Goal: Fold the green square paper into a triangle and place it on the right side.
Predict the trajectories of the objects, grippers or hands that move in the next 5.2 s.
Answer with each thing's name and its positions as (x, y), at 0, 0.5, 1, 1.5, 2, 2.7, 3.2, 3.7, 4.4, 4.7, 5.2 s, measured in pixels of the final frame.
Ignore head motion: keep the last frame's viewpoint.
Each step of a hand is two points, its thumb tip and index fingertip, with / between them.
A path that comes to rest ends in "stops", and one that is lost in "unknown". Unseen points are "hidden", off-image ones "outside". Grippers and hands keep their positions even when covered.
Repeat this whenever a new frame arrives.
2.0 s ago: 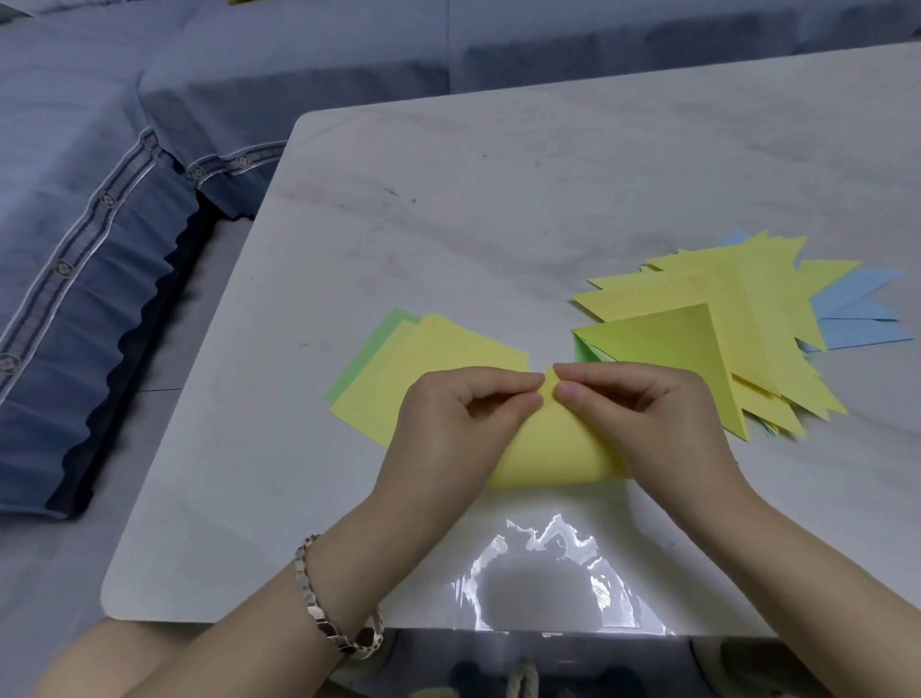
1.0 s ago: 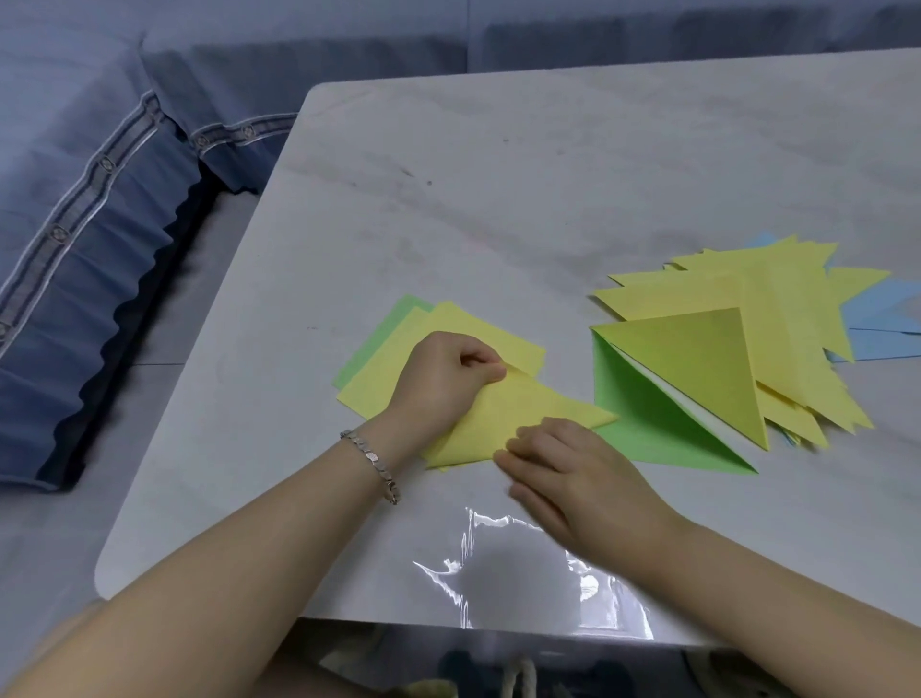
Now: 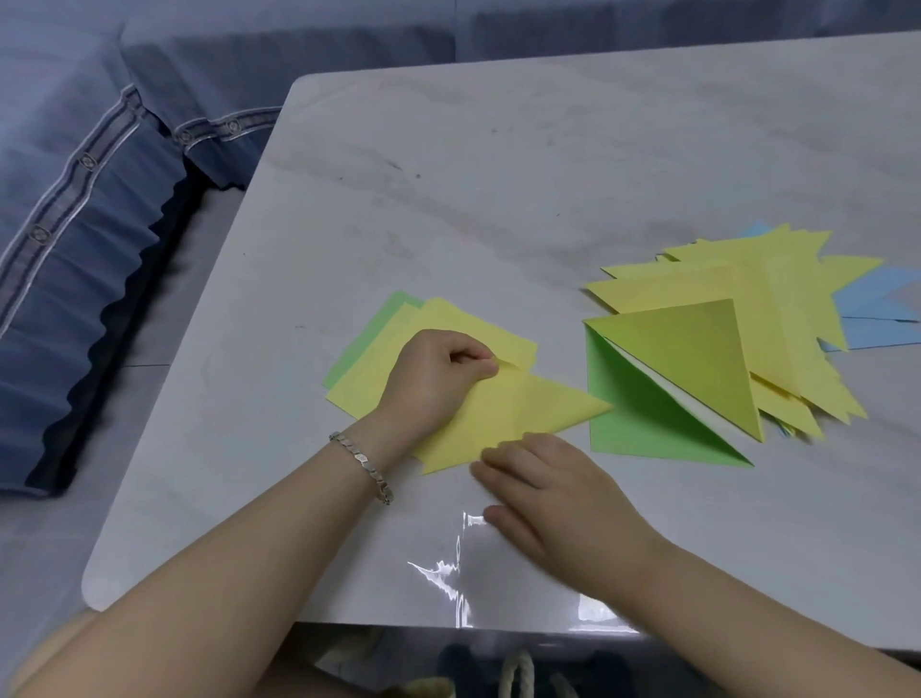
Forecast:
yellow paper sheet: (504, 410) (506, 412) (549, 404) (695, 330) (682, 351) stops
yellow paper sheet: (449, 319) (449, 319) (449, 319) (449, 319) (442, 378) (462, 388) (532, 415) (537, 424) (539, 421) (536, 428) (475, 405)
left hand: (496, 363)/(497, 365) (497, 360)/(503, 365) (536, 334)/(547, 329) (453, 402)/(394, 336) (432, 404)/(359, 343) (432, 375)/(434, 347) (501, 387)/(520, 391) (540, 372)/(550, 349) (537, 369)/(549, 333) (530, 368)/(538, 341) (480, 352)/(480, 353)
right hand: (487, 501)/(485, 472) (606, 458)/(610, 434) (558, 381)/(588, 323) (647, 360)/(643, 322) (477, 424)/(447, 396) (501, 417)/(475, 428) (542, 365)/(549, 370) (532, 376)/(547, 347) (541, 367)/(543, 346) (535, 371)/(535, 355) (493, 453)/(486, 427)

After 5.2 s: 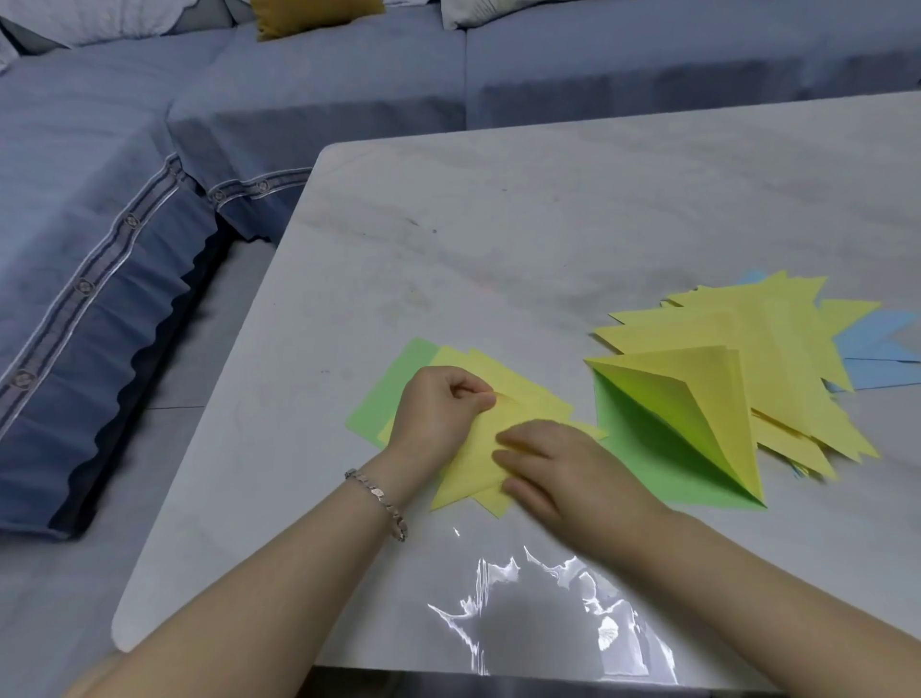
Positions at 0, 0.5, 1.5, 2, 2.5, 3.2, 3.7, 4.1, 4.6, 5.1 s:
yellow paper sheet: (492, 446) (498, 447) (503, 446) (508, 445) (698, 290) (676, 319) stops
yellow paper sheet: (511, 386) (511, 386) (511, 386) (511, 386) (511, 386) (491, 420) (500, 442) (520, 444) (553, 457) (561, 466)
left hand: (495, 394)/(496, 396) (493, 400)/(495, 400) (493, 398)/(494, 399) (495, 394)/(500, 396) (472, 417)/(428, 362) (452, 414)/(423, 421) (476, 424)/(472, 411) (490, 399)/(488, 405) (542, 403)/(542, 446) (554, 426)/(558, 405)
right hand: (510, 494)/(503, 468) (501, 506)/(489, 488) (534, 503)/(530, 476) (597, 468)/(604, 432) (725, 315)/(704, 291) (541, 480)/(512, 446) (541, 475)/(513, 491) (566, 473)/(541, 480) (552, 431)/(567, 442) (555, 429)/(575, 402)

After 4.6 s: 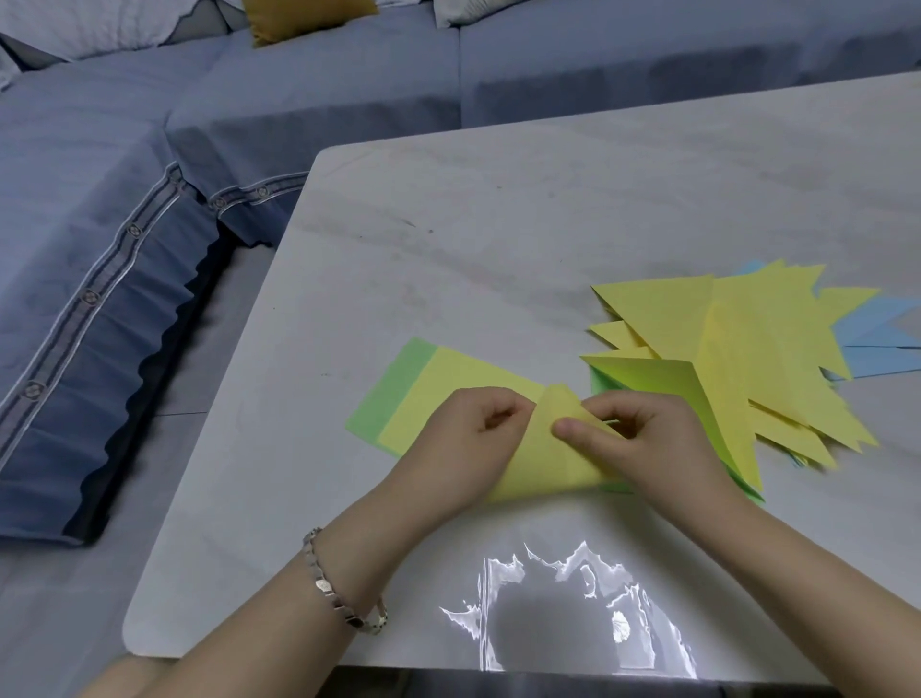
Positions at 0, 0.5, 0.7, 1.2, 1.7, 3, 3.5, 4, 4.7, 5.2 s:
yellow paper sheet: (547, 453) (555, 462) (556, 466) (561, 477) (558, 479) (512, 442) (513, 443) (513, 444) (676, 329) (660, 318)
yellow paper sheet: (446, 380) (446, 380) (446, 380) (446, 380) (446, 380) (446, 380) (446, 380) (446, 380) (446, 380) (483, 421)
left hand: (536, 400)/(537, 442) (548, 422)/(550, 401) (549, 421)/(550, 403) (557, 432)/(561, 414) (549, 423)/(552, 409) (502, 397)/(505, 401) (505, 397)/(507, 400) (499, 393)/(504, 399) (458, 421)/(407, 373) (461, 437)/(473, 417)
right hand: (546, 427)/(561, 437) (549, 425)/(568, 397) (552, 425)/(560, 396) (557, 425)/(564, 403) (558, 423)/(557, 409) (472, 550)/(465, 509) (511, 532)/(519, 493) (606, 497)/(623, 462) (674, 352)/(664, 318) (537, 456)/(520, 463)

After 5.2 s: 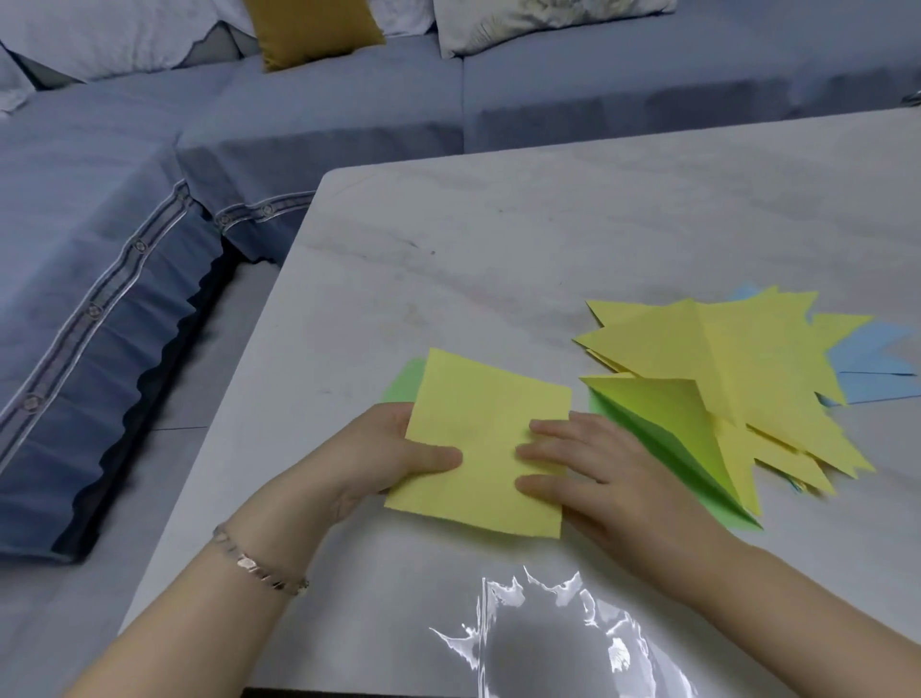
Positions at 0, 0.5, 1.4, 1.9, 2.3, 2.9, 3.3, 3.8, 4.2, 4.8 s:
yellow paper sheet: (486, 443) (552, 466) (555, 485) (550, 494) (484, 469) (496, 454) (509, 450) (508, 457) (510, 456) (652, 345)
green square paper: (406, 383) (406, 383) (406, 383) (406, 383) (406, 383) (406, 383) (406, 383) (406, 383) (406, 383) (440, 423)
left hand: (462, 457)/(474, 438) (527, 455)/(539, 459) (538, 435)/(541, 417) (536, 437)/(540, 424) (510, 406)/(510, 406) (500, 410)/(499, 411) (501, 409)/(501, 411) (501, 410)/(504, 413) (505, 404)/(502, 402) (434, 423)/(378, 387)
right hand: (538, 478)/(520, 484) (565, 441)/(573, 453) (555, 432)/(560, 413) (552, 438)/(551, 418) (515, 475)/(507, 458) (483, 520)/(475, 498) (442, 545)/(436, 523) (564, 508)/(557, 490) (604, 483)/(605, 469) (673, 358)/(668, 333)

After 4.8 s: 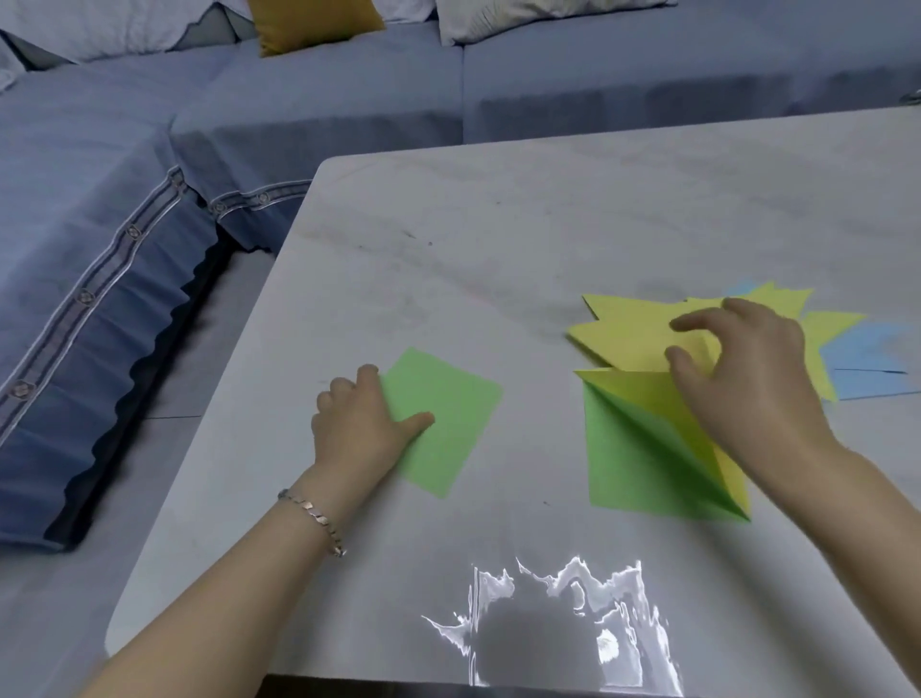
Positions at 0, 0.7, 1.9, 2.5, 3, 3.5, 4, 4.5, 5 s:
yellow paper sheet: (648, 340) (622, 342) stops
green square paper: (435, 414) (483, 454) (543, 494) (542, 496) (506, 459) (520, 440) (529, 439) (529, 442) (493, 444)
left hand: (429, 415)/(373, 378) (461, 434)/(465, 403) (527, 437)/(545, 419) (531, 442)/(541, 421) (530, 398)/(532, 399) (519, 397)/(518, 394) (518, 399)/(518, 395) (517, 399)/(518, 397) (471, 405)/(467, 366)
right hand: (667, 353)/(663, 328) (521, 483)/(499, 494) (549, 442)/(549, 424) (549, 439)/(544, 426) (532, 439)/(521, 418) (511, 502)/(501, 486) (476, 526)/(469, 504) (615, 481)/(610, 471) (495, 500)/(493, 429)

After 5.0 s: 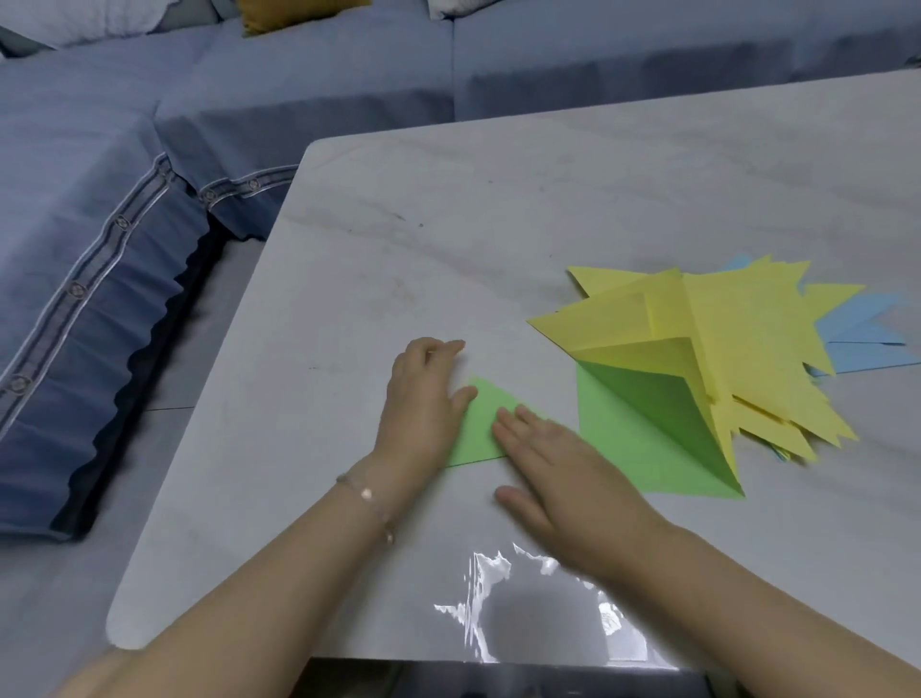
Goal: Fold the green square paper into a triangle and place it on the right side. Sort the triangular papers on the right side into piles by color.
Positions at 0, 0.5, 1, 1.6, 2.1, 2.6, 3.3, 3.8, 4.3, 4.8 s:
green square paper: (486, 426) (469, 420) (475, 429) (453, 389) (384, 345) stops
creased green paper: (651, 429) (651, 429) (651, 429) (651, 429) (563, 420) (488, 414) (498, 420) (496, 420) (484, 429) (474, 398)
left hand: (464, 388)/(459, 349) (484, 501)/(464, 473) (395, 489)/(390, 467) (404, 419)/(390, 417) (493, 467)/(520, 354) (455, 433)/(442, 418) (504, 514)/(492, 463) (523, 494)/(516, 433) (413, 504)/(409, 509) (465, 465)/(431, 440)
right hand: (488, 481)/(486, 411) (505, 513)/(512, 435) (544, 504)/(557, 418) (683, 441)/(667, 413) (584, 381)/(578, 351) (519, 457)/(510, 425) (544, 488)/(547, 444) (572, 477)/(579, 428) (573, 474)/(579, 432) (604, 471)/(593, 445)

